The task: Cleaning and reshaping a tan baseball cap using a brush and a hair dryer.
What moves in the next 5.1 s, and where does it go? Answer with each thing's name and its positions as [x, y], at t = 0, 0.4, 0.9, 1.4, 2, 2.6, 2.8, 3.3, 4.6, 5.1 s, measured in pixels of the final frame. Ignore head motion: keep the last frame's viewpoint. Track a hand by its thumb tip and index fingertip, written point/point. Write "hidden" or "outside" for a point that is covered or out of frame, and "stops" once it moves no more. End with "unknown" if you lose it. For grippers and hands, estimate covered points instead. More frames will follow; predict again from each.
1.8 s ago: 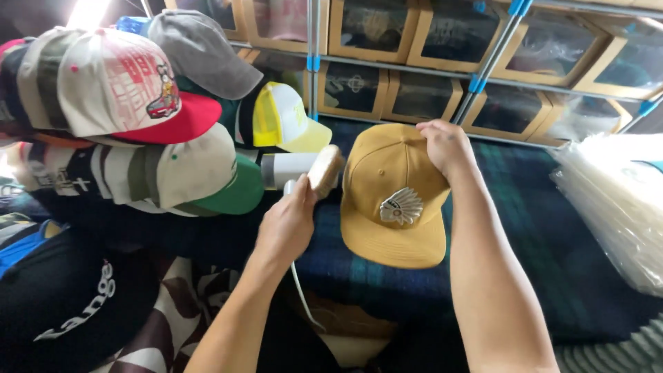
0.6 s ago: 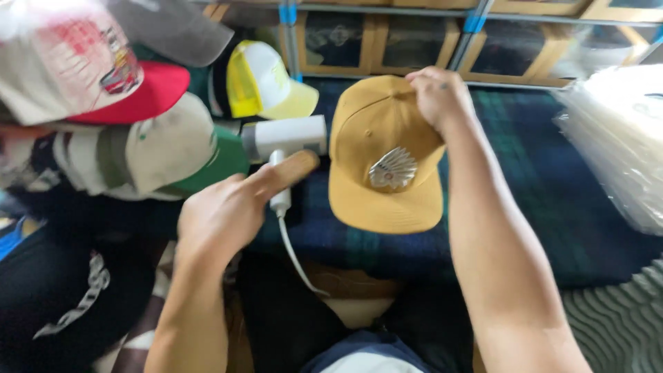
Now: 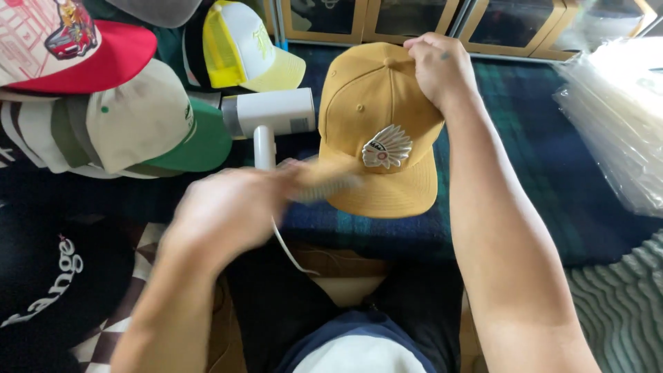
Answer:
wooden bristle brush: [321, 178] [336, 175] [297, 143] [303, 92] [308, 117] [309, 112] [317, 76] [309, 84] [335, 33] [310, 93]
left hand: [286, 186]/[301, 172] [303, 189]/[314, 170] [270, 170]/[276, 141] [295, 122]/[292, 99] [303, 142]/[295, 129] [308, 148]/[304, 127] [308, 125]/[312, 88] [301, 112]/[293, 114] [317, 48]/[319, 67] [310, 115]/[313, 137]

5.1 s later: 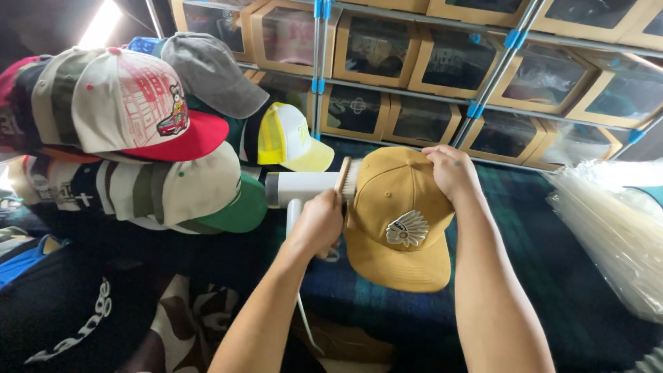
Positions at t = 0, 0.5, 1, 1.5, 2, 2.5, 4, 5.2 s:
wooden bristle brush: [345, 180] [336, 184] [339, 184] [307, 187] [395, 146] [410, 146] [347, 178] [352, 162]
left hand: [344, 197]/[342, 214] [325, 200]/[327, 200] [335, 190]/[329, 198] [308, 230]/[291, 204] [378, 172]/[373, 148] [393, 149]/[398, 153] [342, 206]/[340, 185] [343, 155]/[341, 167]
right hand: [429, 157]/[420, 152] [427, 159]/[419, 153] [430, 155]/[420, 152] [427, 156]/[418, 151] [426, 160]/[416, 157] [435, 164]/[426, 163] [431, 166]/[418, 165] [442, 159]/[432, 155]

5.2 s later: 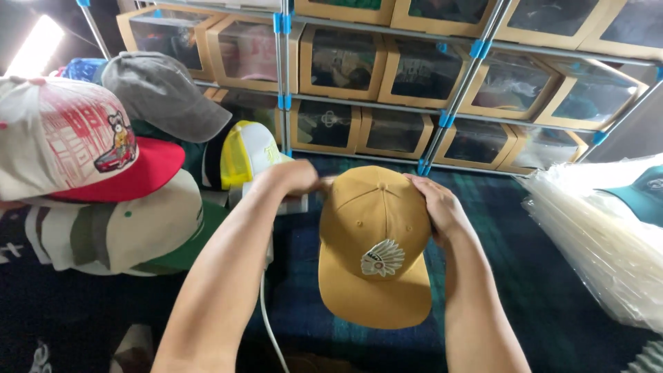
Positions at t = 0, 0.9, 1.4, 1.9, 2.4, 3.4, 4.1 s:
wooden bristle brush: [322, 185] [309, 205] [289, 232] [378, 218] [343, 225] [468, 258] [384, 272]
left hand: [311, 179]/[311, 190] [287, 222]/[295, 213] [285, 267]/[275, 242] [340, 327]/[305, 291] [336, 300]/[332, 268] [344, 314]/[347, 301] [341, 316]/[346, 318]
right hand: [415, 178]/[405, 173] [406, 181]/[392, 177] [425, 179]/[418, 188] [402, 270]/[407, 225] [373, 256]/[371, 214] [498, 288]/[500, 268] [422, 284]/[413, 278]

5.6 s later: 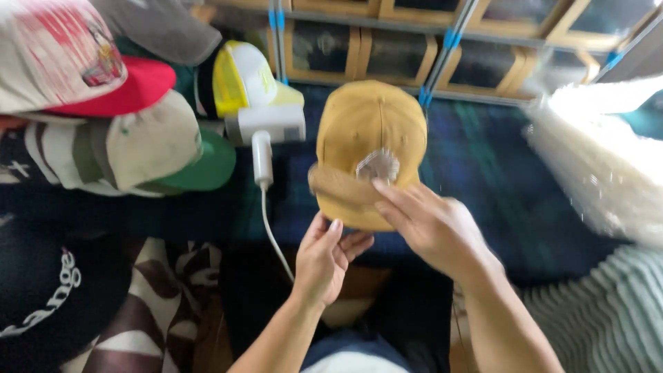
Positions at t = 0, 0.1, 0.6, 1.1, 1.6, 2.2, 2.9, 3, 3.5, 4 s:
wooden bristle brush: [348, 190] [342, 189] [457, 167] [438, 147] [405, 98] [435, 99] [438, 123] [446, 106] [418, 78] [446, 128]
left hand: [339, 219]/[347, 205] [348, 232]/[350, 207] [309, 210]/[293, 188] [343, 109]/[343, 91] [342, 104]/[337, 85] [342, 104]/[338, 85] [343, 104]/[339, 86] [343, 105]/[339, 86] [346, 100]/[333, 79] [344, 101]/[334, 81]
right hand: [384, 211]/[380, 183] [375, 208]/[367, 180] [478, 203]/[478, 191] [443, 191]/[450, 166] [426, 134]/[422, 125] [454, 126]/[452, 110] [448, 162]/[446, 138] [462, 140]/[460, 120] [435, 100]/[437, 93] [453, 148]/[459, 141]

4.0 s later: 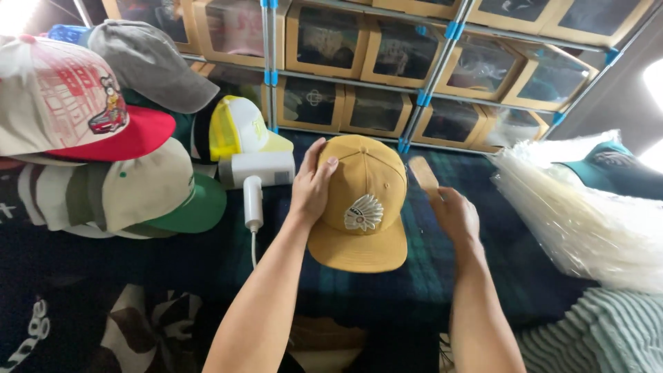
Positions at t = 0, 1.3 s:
wooden bristle brush: [425, 178] [429, 217]
left hand: [334, 155]/[325, 136] [327, 175]/[318, 176]
right hand: [432, 196]/[437, 190] [402, 188]/[394, 186]

